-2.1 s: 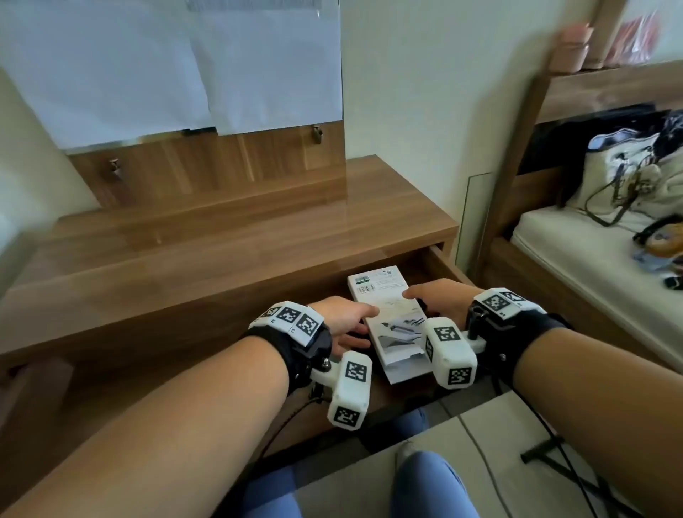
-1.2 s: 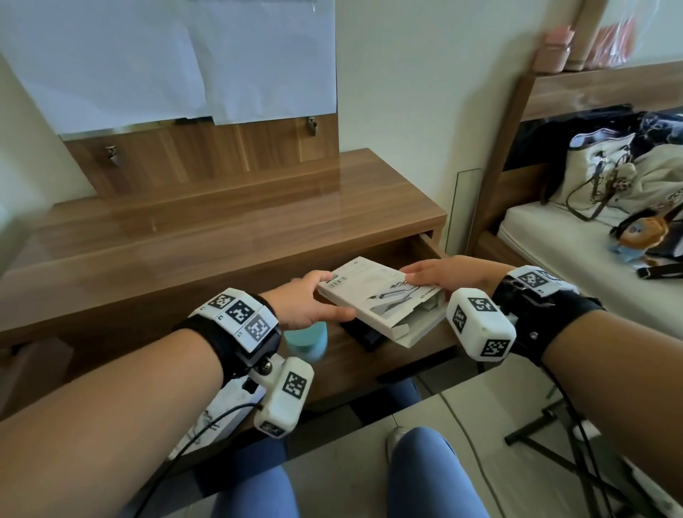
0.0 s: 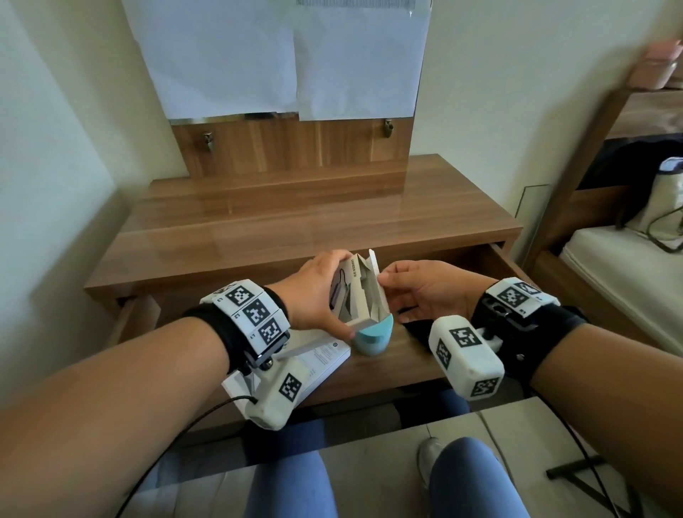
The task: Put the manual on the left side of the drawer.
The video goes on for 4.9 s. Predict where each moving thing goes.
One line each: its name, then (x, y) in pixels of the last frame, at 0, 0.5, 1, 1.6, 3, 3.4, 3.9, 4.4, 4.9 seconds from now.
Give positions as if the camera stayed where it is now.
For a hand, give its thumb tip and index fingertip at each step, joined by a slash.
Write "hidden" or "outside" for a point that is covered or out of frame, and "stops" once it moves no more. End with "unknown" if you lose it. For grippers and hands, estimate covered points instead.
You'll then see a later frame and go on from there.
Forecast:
white product box with cable picture (manual): (357, 290) (352, 295) (352, 292) (346, 284) (261, 352) (244, 346) (209, 329) (173, 323) (151, 322)
white box with printed text: (299, 363) (299, 363) (299, 363) (299, 363) (299, 363) (299, 363) (249, 366) (202, 354) hidden
left hand: (357, 337)/(353, 254) (353, 339)/(350, 254) (354, 337)/(352, 251) (357, 326)/(346, 248) (280, 334)/(270, 339) (266, 334)/(261, 343) (224, 341)/(222, 335) (200, 324)/(196, 308) (208, 335)/(199, 297)
right hand: (376, 278)/(380, 284) (367, 286)/(374, 288) (363, 278)/(367, 289) (345, 304)/(360, 285) (296, 368)/(312, 376) (282, 366)/(292, 372) (235, 339)/(263, 319) (195, 298)/(213, 323) (187, 291)/(197, 319)

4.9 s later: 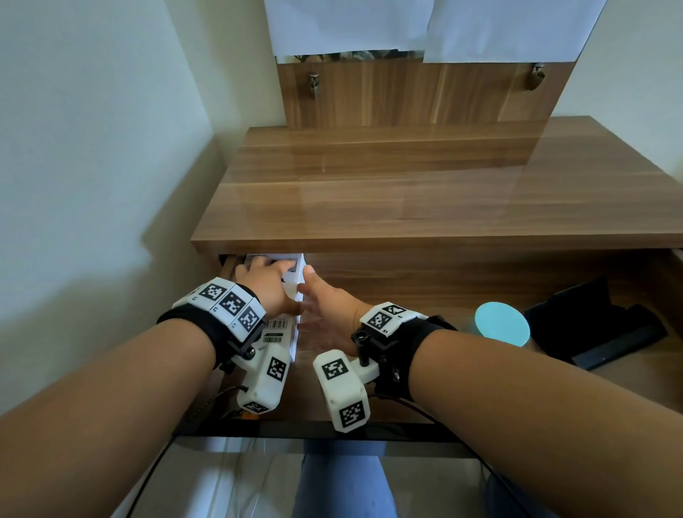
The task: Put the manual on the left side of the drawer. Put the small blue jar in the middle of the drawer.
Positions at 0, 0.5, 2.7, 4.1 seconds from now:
white product box with cable picture (manual): (280, 308) (274, 291) stops
small blue jar: (499, 326) hidden (360, 288) (350, 276)
left hand: (306, 310)/(297, 265) (364, 300)/(342, 282) (351, 268)/(349, 279) (520, 286)/(487, 292)
right hand: (296, 262)/(295, 288) (338, 268)/(342, 294) (377, 274)/(373, 283) (545, 284)/(530, 286)

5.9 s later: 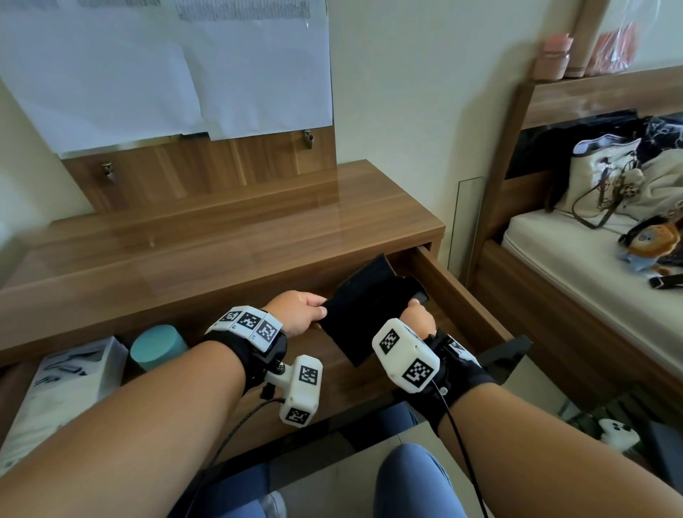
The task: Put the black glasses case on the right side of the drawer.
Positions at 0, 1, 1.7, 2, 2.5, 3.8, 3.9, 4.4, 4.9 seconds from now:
black glasses case: (370, 307) (316, 304) (309, 302) (310, 298) (285, 317) (252, 327) (251, 327) (235, 338) (235, 338)
left hand: (324, 309)/(337, 309) (280, 306)/(293, 292) (295, 335)/(286, 297) (280, 317)/(279, 320) (247, 317)/(243, 320) (219, 328)/(218, 333) (220, 329)/(217, 334) (228, 344)/(225, 349) (241, 444)/(245, 448)
right hand: (413, 312)/(402, 317) (346, 283)/(327, 297) (312, 283)/(319, 282) (318, 277)/(319, 278) (328, 286)/(342, 276) (284, 303)/(283, 308) (281, 300)/(283, 310) (287, 306)/(298, 317) (292, 399)/(307, 416)

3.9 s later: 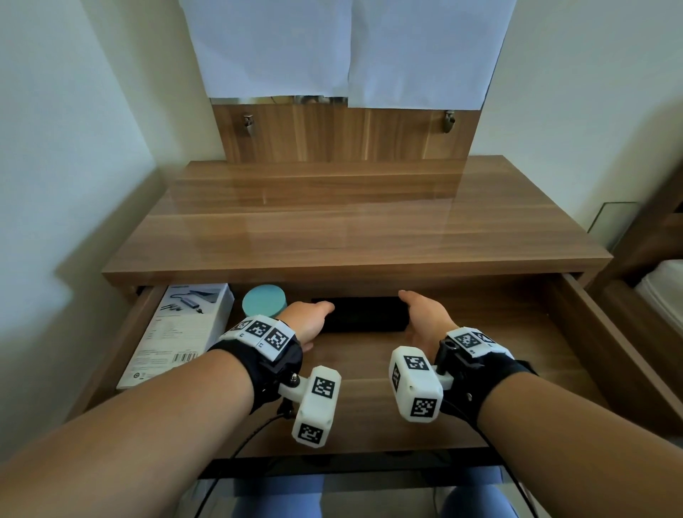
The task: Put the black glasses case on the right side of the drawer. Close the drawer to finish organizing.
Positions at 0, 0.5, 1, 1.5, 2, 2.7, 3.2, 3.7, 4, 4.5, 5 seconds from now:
wooden drawer with black front: (361, 371) (361, 371) (361, 371) (361, 371) (361, 371) (363, 330) (359, 308) (355, 303) stops
left hand: (327, 305)/(319, 308) (342, 327)/(331, 328) (349, 443)/(351, 449) (343, 475)/(339, 453) (345, 451)/(341, 431) (342, 378)/(339, 354) (321, 346)/(297, 263) (309, 311)/(288, 257) (310, 299)/(286, 260) (310, 289)/(282, 261) (313, 290)/(279, 262)
right hand: (393, 292)/(388, 302) (406, 303)/(408, 316) (412, 414)/(423, 438) (421, 479)/(427, 456) (418, 454)/(423, 430) (400, 377)/(400, 335) (392, 334)/(426, 253) (396, 311)/(413, 252) (403, 299)/(415, 254) stops

